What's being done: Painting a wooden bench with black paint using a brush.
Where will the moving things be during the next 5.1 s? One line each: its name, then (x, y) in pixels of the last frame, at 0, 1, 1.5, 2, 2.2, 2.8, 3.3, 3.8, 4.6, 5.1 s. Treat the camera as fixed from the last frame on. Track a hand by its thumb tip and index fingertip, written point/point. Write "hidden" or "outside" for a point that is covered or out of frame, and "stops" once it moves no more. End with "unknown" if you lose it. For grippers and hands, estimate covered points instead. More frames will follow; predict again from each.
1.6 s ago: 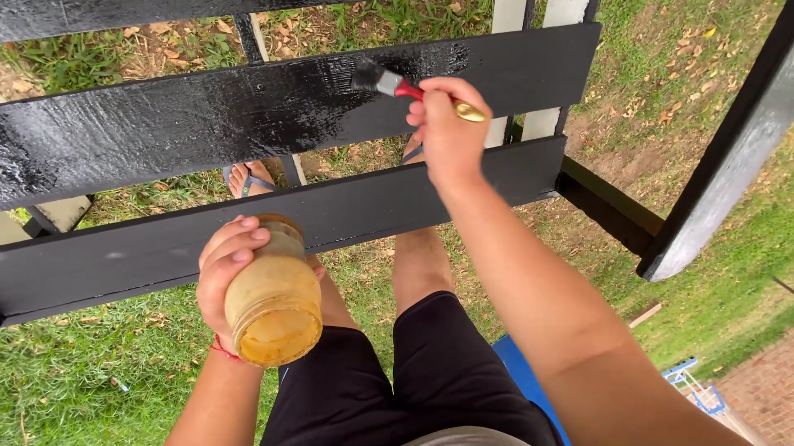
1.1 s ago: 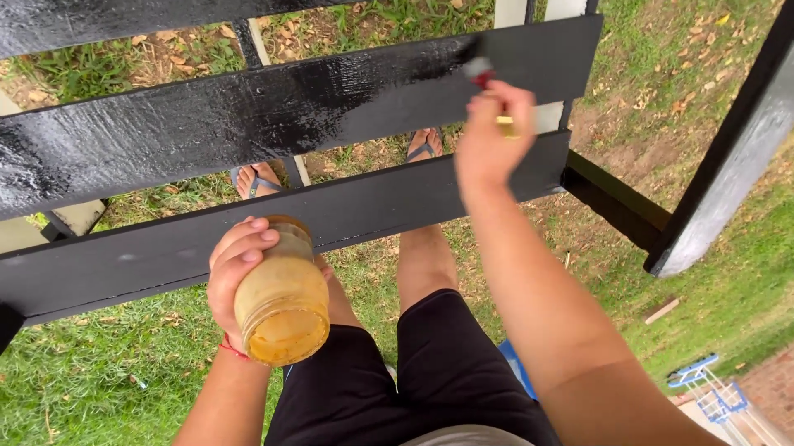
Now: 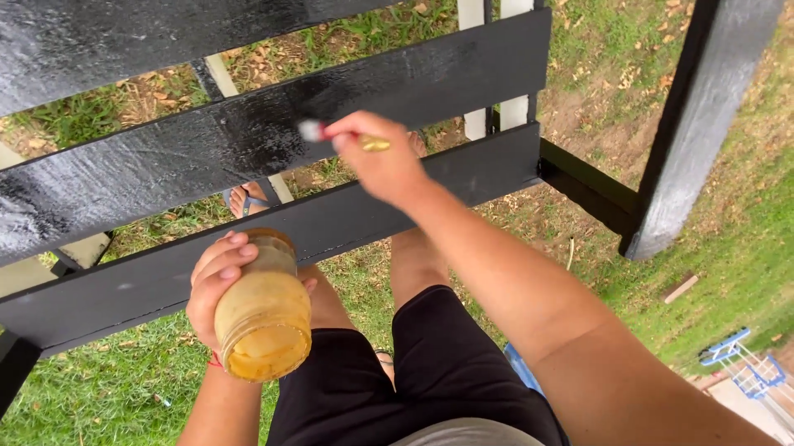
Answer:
paintbrush with red and gold handle: (333, 134) (476, 68) (529, 58) (440, 83) (467, 69) (526, 50) (520, 49) (563, 29) (537, 68) (532, 74)
yellow-stained glass paint jar: (262, 307) (270, 313) (285, 315) (268, 322) (265, 325) (270, 329) (276, 325) (273, 329) stops
left hand: (316, 291)/(234, 274) (324, 300)/(241, 277) (334, 304)/(262, 273) (321, 310)/(242, 281) (316, 320)/(240, 286) (317, 325)/(245, 291) (326, 310)/(254, 285) (322, 315)/(251, 292) (318, 317)/(249, 288) (295, 333)/(247, 294)
right hand: (339, 140)/(327, 137) (477, 74)/(464, 71) (538, 65)/(531, 52) (450, 86)/(441, 80) (486, 74)/(479, 69) (517, 63)/(515, 41) (526, 52)/(524, 42) (568, 40)/(564, 25) (542, 102)/(529, 86) (532, 90)/(527, 81)

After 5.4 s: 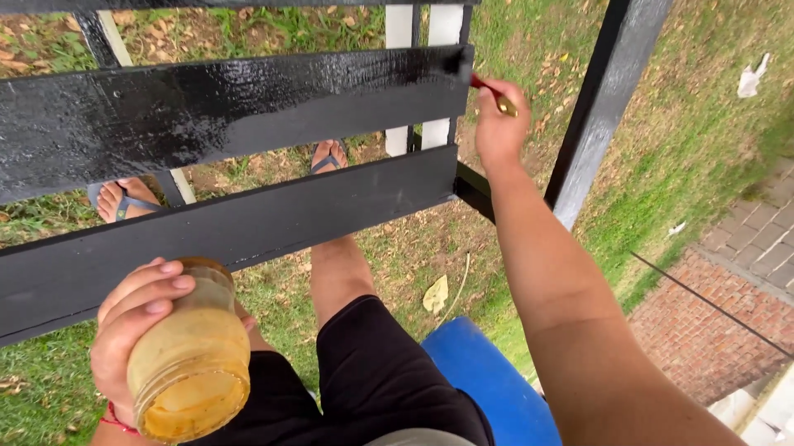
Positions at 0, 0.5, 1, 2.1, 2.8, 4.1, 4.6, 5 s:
paintbrush with red and gold handle: (481, 85) (483, 82) (452, 99) (356, 103) (438, 87) (349, 82) (133, 128) (220, 111)
yellow-stained glass paint jar: (191, 353) (193, 347) (182, 349) (185, 354) (193, 362) (133, 413) outside outside
left hand: (218, 347)/(162, 305) (206, 340)/(165, 295) (208, 344)/(155, 298) (246, 333)/(158, 301) (252, 344)/(171, 308) (164, 402)/(108, 365) (85, 434)/outside outside
right hand: (484, 91)/(481, 85) (490, 83)/(484, 80) (457, 100)/(456, 95) (363, 108)/(357, 100) (434, 99)/(430, 84) (357, 85)/(350, 79) (145, 127)/(137, 114) (228, 113)/(214, 104)

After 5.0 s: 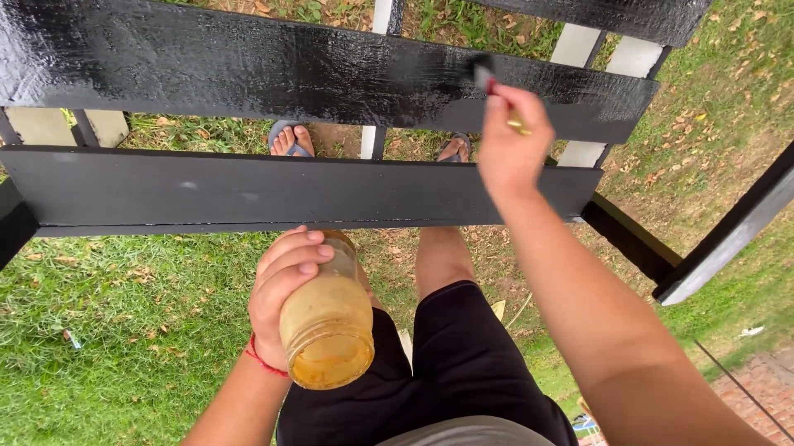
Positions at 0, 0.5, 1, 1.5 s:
paintbrush with red and gold handle: (495, 93) (450, 79) (435, 119) (577, 122)
yellow-stained glass paint jar: (326, 312) (314, 321) (338, 315) (414, 315)
left hand: (347, 305)/(320, 271) (338, 311)/(304, 276) (381, 305)/(327, 276) (449, 311)/(410, 273)
right hand: (498, 96)/(496, 86) (456, 83)/(454, 73) (438, 127)/(433, 118) (578, 131)/(576, 121)

